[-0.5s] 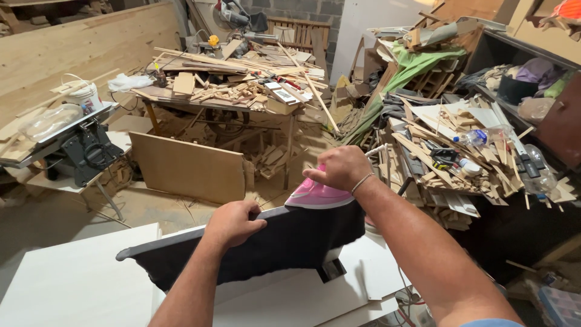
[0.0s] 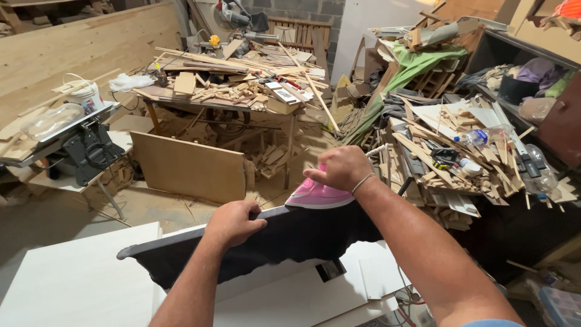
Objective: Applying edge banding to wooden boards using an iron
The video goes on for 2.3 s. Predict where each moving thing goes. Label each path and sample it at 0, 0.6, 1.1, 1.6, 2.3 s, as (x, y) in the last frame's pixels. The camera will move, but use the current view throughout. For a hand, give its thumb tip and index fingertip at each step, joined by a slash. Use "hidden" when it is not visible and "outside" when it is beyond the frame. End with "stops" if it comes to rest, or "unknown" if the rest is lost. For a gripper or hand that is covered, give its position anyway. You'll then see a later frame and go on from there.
pink clothes iron: (321, 191) (322, 190) (292, 199) (284, 201) (284, 202)
left hand: (263, 224)/(258, 216) (264, 224)/(258, 216) (264, 219)/(251, 175) (259, 202)/(252, 179) (260, 201)/(255, 186)
right hand: (307, 173)/(325, 170) (306, 174)/(325, 170) (273, 182)/(294, 177) (265, 185)/(287, 179) (264, 185)/(288, 179)

